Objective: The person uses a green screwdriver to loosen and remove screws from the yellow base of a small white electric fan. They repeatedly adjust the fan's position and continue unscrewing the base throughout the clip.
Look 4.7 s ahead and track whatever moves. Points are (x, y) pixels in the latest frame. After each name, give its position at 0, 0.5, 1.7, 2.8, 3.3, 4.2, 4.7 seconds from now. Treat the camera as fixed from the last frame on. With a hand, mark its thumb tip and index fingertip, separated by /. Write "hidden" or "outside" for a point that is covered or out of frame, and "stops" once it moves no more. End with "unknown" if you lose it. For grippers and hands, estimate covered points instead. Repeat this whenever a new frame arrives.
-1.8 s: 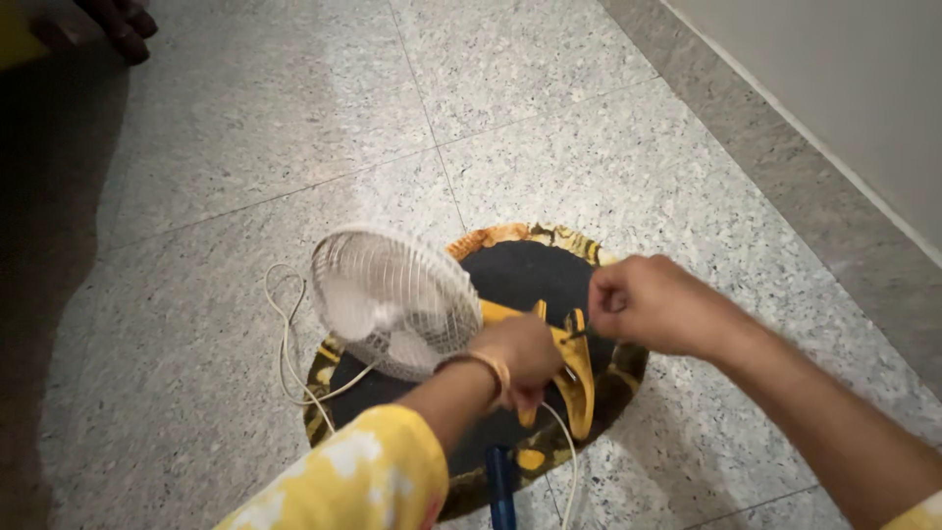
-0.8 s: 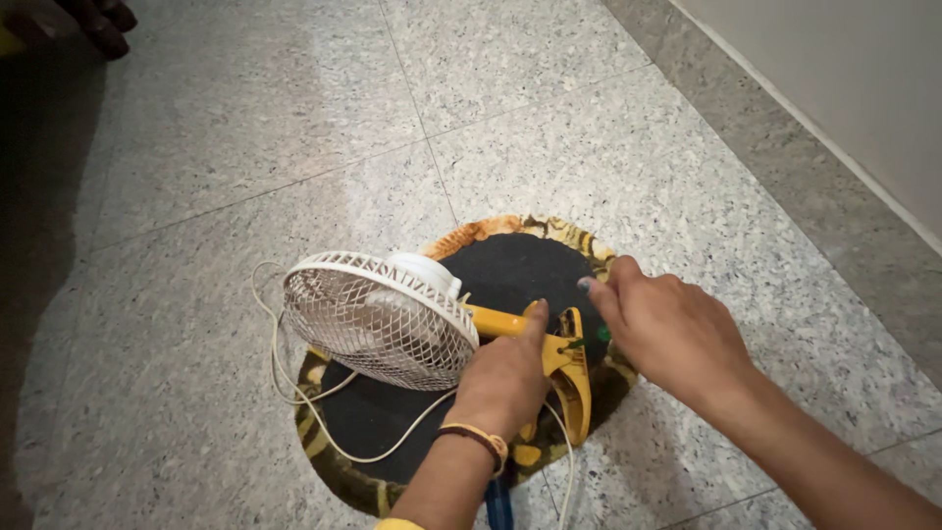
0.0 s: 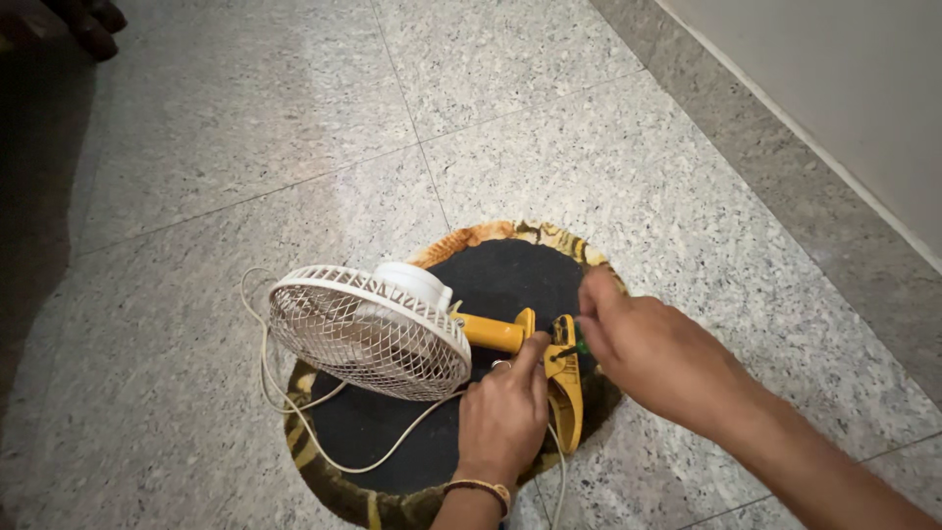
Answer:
green screwdriver: (586, 346) (580, 330) (560, 284) (584, 299) (597, 325) (593, 333) (588, 341)
right hand: (583, 324)/(598, 314) (590, 313)/(593, 311) (606, 370)/(579, 320) (577, 330)/(570, 322) (587, 338)/(584, 330) (587, 353)/(587, 342) (586, 313)/(611, 324)

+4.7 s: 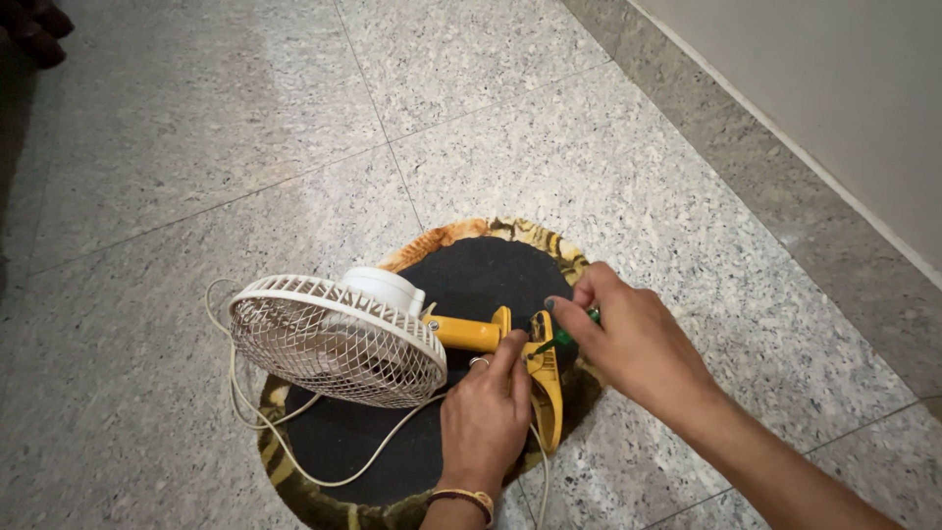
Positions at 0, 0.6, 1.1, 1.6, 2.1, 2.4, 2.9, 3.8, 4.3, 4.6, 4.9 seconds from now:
green screwdriver: (565, 336) (556, 334) (551, 333) (546, 337) (544, 338) (552, 337) (552, 338) (546, 323) (548, 326) (546, 321) (553, 312)
left hand: (520, 361)/(518, 335) (518, 363)/(516, 337) (518, 363)/(517, 337) (520, 360)/(519, 335) (521, 362)/(520, 335) (521, 362)/(520, 336) (521, 361)/(520, 336) (522, 362)/(521, 330) (523, 360)/(522, 340) (534, 353)/(526, 342) (538, 352)/(528, 341)
right hand: (560, 308)/(586, 317) (570, 325)/(591, 338) (556, 317)/(574, 320) (568, 333)/(533, 314) (533, 333)/(544, 326) (556, 313)/(583, 317) (569, 323)/(572, 329) (538, 294)/(544, 287) (567, 319)/(565, 308) (548, 318)/(556, 298) (561, 287)/(596, 308)

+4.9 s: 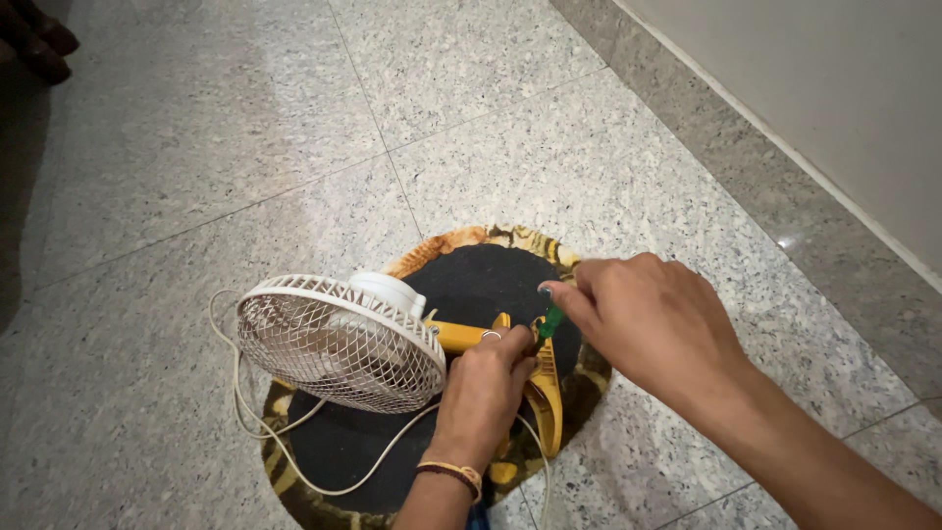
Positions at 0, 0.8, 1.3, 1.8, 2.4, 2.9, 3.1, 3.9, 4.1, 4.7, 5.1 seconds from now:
small white fan with yellow clamp base: (386, 346) (380, 347) (381, 341) (377, 335) (383, 320) (390, 315) (381, 323) (378, 333) (379, 330) (372, 320) (385, 327)
green screwdriver: (551, 319) (545, 329) (553, 330) (534, 311) (536, 288) (543, 317) (543, 324) hidden hidden hidden hidden
left hand: (536, 360)/(526, 349) (538, 364)/(526, 348) (536, 380)/(531, 337) (532, 329)/(532, 266) (537, 300)/(541, 276) (522, 301)/(520, 302) (535, 298)/(541, 280) (569, 311)/(560, 311) (567, 308)/(555, 310) (556, 312)/(550, 296) (580, 310)/(539, 311)
right hand: (558, 295)/(593, 316) (595, 329)/(553, 318) (581, 330)/(567, 320) (556, 302)/(529, 304) (500, 380)/(577, 347) (508, 374)/(582, 348) (498, 386)/(566, 360) (490, 397)/(580, 344) (497, 396)/(578, 348) stops

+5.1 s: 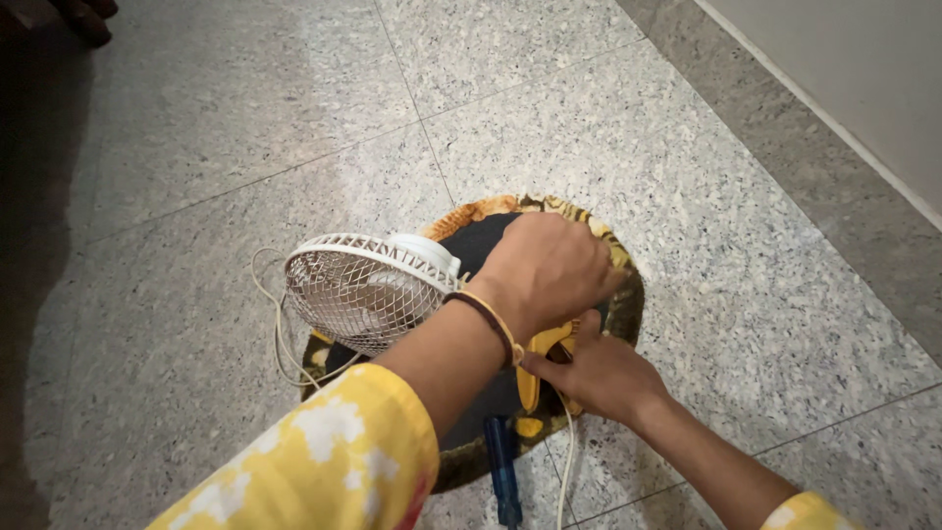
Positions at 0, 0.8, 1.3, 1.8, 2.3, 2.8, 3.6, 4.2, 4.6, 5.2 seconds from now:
small white fan with yellow clamp base: (411, 296) (407, 297) (408, 297) (411, 303) (403, 294) (411, 300) (389, 290) (409, 303) stops
green screwdriver: hidden hidden hidden hidden hidden hidden (572, 300) (580, 286) (584, 276) (590, 280)
left hand: (610, 282)/(567, 283) (587, 270)/(568, 269) (599, 259)/(607, 285) (608, 269)/(588, 265) (572, 263)/(570, 261) (595, 285)/(585, 280) (581, 284)/(587, 276) (599, 266)/(595, 261) (598, 253)/(604, 258) (615, 274)/(613, 251)

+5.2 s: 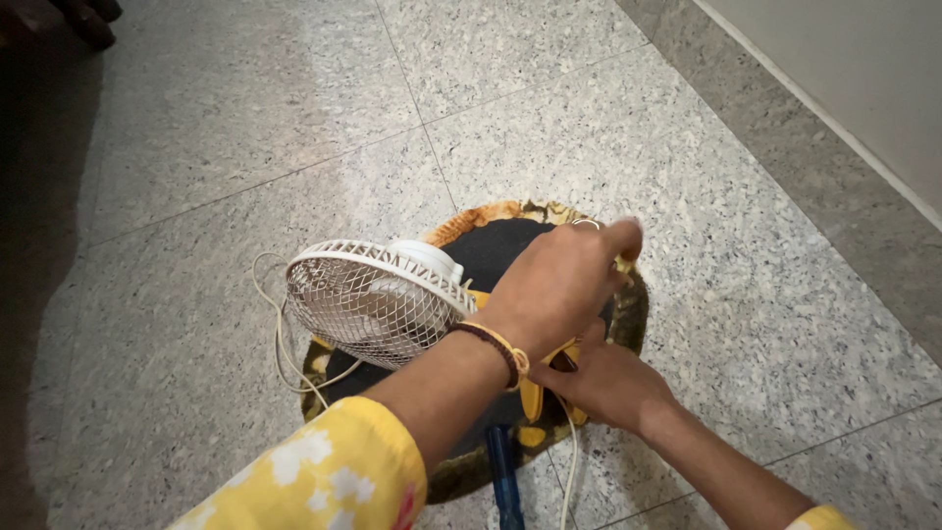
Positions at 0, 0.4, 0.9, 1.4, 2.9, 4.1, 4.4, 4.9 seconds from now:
green screwdriver: (595, 284) (599, 287) (603, 290) hidden hidden hidden hidden (569, 316)
left hand: (620, 279)/(618, 256) (630, 297)/(596, 270) (633, 272)/(626, 270) (630, 274)/(611, 267) (587, 273)/(582, 262) (612, 272)/(585, 285) (596, 305)/(600, 274) (588, 295)/(567, 280)
right hand: (522, 373)/(595, 330) (525, 373)/(606, 323) (532, 373)/(615, 319) (528, 372)/(602, 324) (524, 377)/(607, 327) (534, 376)/(554, 359) (519, 381)/(551, 359) (528, 378)/(607, 336)

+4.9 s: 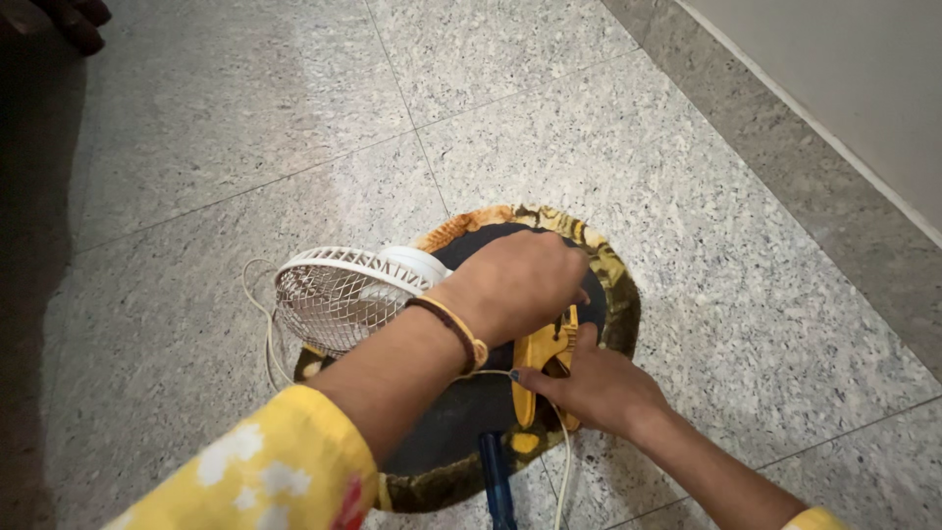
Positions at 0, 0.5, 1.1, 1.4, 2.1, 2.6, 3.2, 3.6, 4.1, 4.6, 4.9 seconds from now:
small white fan with yellow clamp base: (397, 305) (405, 315) (409, 318) (410, 313) (417, 316) (428, 304) (416, 315) stops
green screwdriver: (559, 318) (564, 298) (570, 275) (573, 292) (566, 304) (572, 295) (573, 306) stops
left hand: (578, 298)/(557, 283) (588, 317)/(589, 291) (586, 275)/(572, 276) (591, 296)/(574, 300) (527, 356)/(517, 344) (524, 354)/(525, 338) (517, 370)/(516, 347) (528, 379)/(515, 345) stops
right hand: (520, 381)/(598, 338) (521, 380)/(590, 330) (586, 311)/(581, 304) (556, 243)/(565, 259) (570, 260)/(601, 268) (569, 269)/(596, 261) (537, 312)/(552, 310) (579, 296)/(580, 283) (577, 287)/(592, 296) (577, 293)/(591, 306) (579, 285)/(599, 299)

